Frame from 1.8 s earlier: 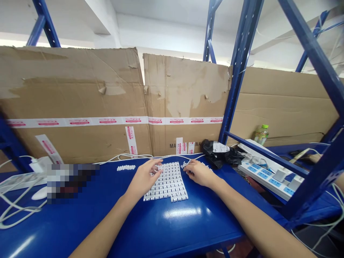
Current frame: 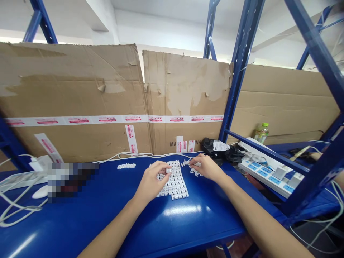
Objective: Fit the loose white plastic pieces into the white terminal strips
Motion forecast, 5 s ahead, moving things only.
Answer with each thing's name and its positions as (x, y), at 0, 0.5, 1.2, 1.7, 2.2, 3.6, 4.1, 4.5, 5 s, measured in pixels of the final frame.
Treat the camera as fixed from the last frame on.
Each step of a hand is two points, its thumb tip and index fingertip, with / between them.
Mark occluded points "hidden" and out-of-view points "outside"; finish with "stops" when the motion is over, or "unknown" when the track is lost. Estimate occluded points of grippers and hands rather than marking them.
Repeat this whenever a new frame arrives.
white terminal block: (168, 171) (166, 170) (172, 175) (174, 176) (175, 178) (135, 164) stops
left hand: (171, 172)/(174, 168) (168, 171)/(171, 167) (172, 177)/(176, 168) (174, 180)/(177, 168) (176, 181)/(179, 169) (136, 165)/(140, 163) (152, 176)/(155, 172) (149, 176)/(153, 174) (161, 192)/(170, 188)
right hand: (191, 164)/(188, 164) (189, 169)/(186, 170) (177, 173)/(179, 170) (176, 175)/(177, 172) (175, 176)/(178, 171) (187, 165)/(184, 166) (191, 168)/(181, 168) (190, 171)/(182, 171) (190, 172)/(187, 176)

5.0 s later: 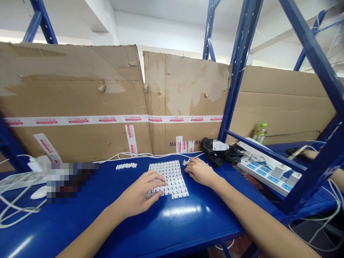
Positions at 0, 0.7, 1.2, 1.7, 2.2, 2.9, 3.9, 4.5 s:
white terminal block: (174, 196) (173, 199) (167, 189) (165, 181) (165, 182) (160, 178) (165, 183) (152, 169)
left hand: (162, 192)/(170, 188) (171, 205)/(178, 209) (167, 192)/(171, 186) (167, 185)/(169, 173) (168, 186)/(170, 176) (163, 181)/(164, 174) (167, 186)/(171, 176) (153, 171)/(158, 168)
right hand: (189, 172)/(186, 176) (193, 169)/(187, 169) (179, 173)/(179, 171) (171, 183)/(169, 180) (176, 170)/(176, 167) (187, 169)/(184, 170) (170, 181)/(171, 181) (169, 176)/(169, 170)

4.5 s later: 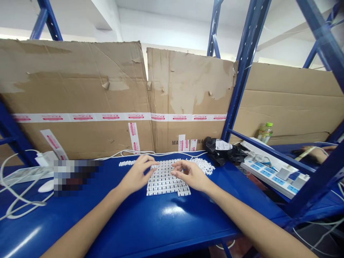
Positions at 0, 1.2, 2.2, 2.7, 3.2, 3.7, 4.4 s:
white terminal block: (154, 167) (142, 163) stops
white terminal block: (180, 194) hidden (178, 201) (161, 171) (163, 171) (168, 173) (169, 174)
small white plastic insert: hidden hidden hidden hidden (189, 166) (174, 171) (172, 173)
left hand: (156, 168)/(161, 165) (179, 203)/(191, 198) (176, 203)/(184, 198) (163, 174)/(164, 167) (166, 174)/(166, 169) (171, 177)/(171, 170) (172, 177)/(170, 171)
right hand: (171, 174)/(171, 168) (196, 162)/(187, 160) (188, 166)/(184, 166) (190, 171)/(186, 173) (193, 168)/(188, 167) (175, 174)/(176, 169) (172, 177)/(170, 174)

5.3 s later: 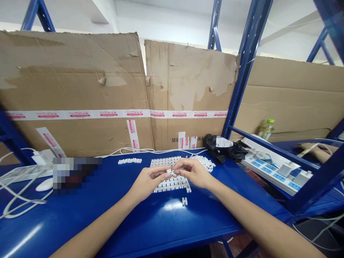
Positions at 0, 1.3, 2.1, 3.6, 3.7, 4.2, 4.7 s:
white terminal block: (170, 171) (168, 168) (169, 170) (144, 161) stops
small white plastic insert: (173, 173) (170, 196) stops
left hand: (172, 175)/(174, 168) (169, 172)/(169, 167) (171, 173)/(170, 167) (145, 161)/(146, 160) (144, 161)/(145, 160) (148, 161)/(150, 157) (169, 197)/(173, 198)
right hand: (175, 172)/(173, 173) (176, 168)/(173, 166) (175, 169)/(174, 170) (177, 171)/(172, 172) (177, 172)/(172, 172) (185, 168)/(182, 169) (186, 207)/(180, 196)

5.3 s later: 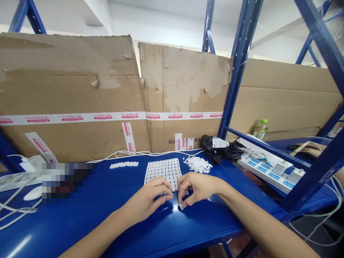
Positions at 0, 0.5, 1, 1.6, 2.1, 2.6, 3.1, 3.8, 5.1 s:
white terminal block: (181, 206) (171, 175) (166, 178) (166, 177) (160, 174) (159, 172) (164, 175) (164, 176) (140, 164)
small white plastic insert: (166, 185) (164, 174) (165, 176) hidden hidden hidden hidden hidden hidden
left hand: (170, 196)/(174, 200) (163, 173)/(166, 175) (166, 175)/(170, 177) (165, 176)/(167, 175) (161, 172)/(160, 172) (161, 173)/(160, 172) (164, 177)/(165, 173) (166, 179)/(164, 175) (180, 203)/(190, 198)
right hand: (184, 212)/(178, 206) (169, 176)/(170, 175) (167, 178)/(166, 175) (166, 180)/(166, 177) (186, 163)/(182, 157) (188, 166)/(183, 170) (170, 175)/(170, 173) (167, 178)/(169, 177) (197, 159)/(188, 157)

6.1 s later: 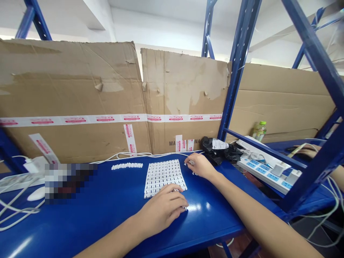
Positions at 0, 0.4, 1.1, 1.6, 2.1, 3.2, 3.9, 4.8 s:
white terminal block: (185, 207) (183, 204) (168, 177) (169, 177) (170, 177) (169, 174) (169, 175) (158, 169)
left hand: (183, 209)/(191, 210) (182, 208)/(188, 203) (169, 179)/(166, 167) (170, 179)/(167, 162) (170, 176)/(166, 162) (170, 178)/(169, 172) (170, 179)/(168, 173) (159, 167)/(157, 166)
right hand: (189, 163)/(184, 164) (189, 164)/(185, 164) (176, 177)/(169, 178) (176, 177)/(169, 178) (174, 179)/(170, 179) (172, 174)/(173, 170) (172, 177)/(174, 174) (185, 165)/(182, 166)

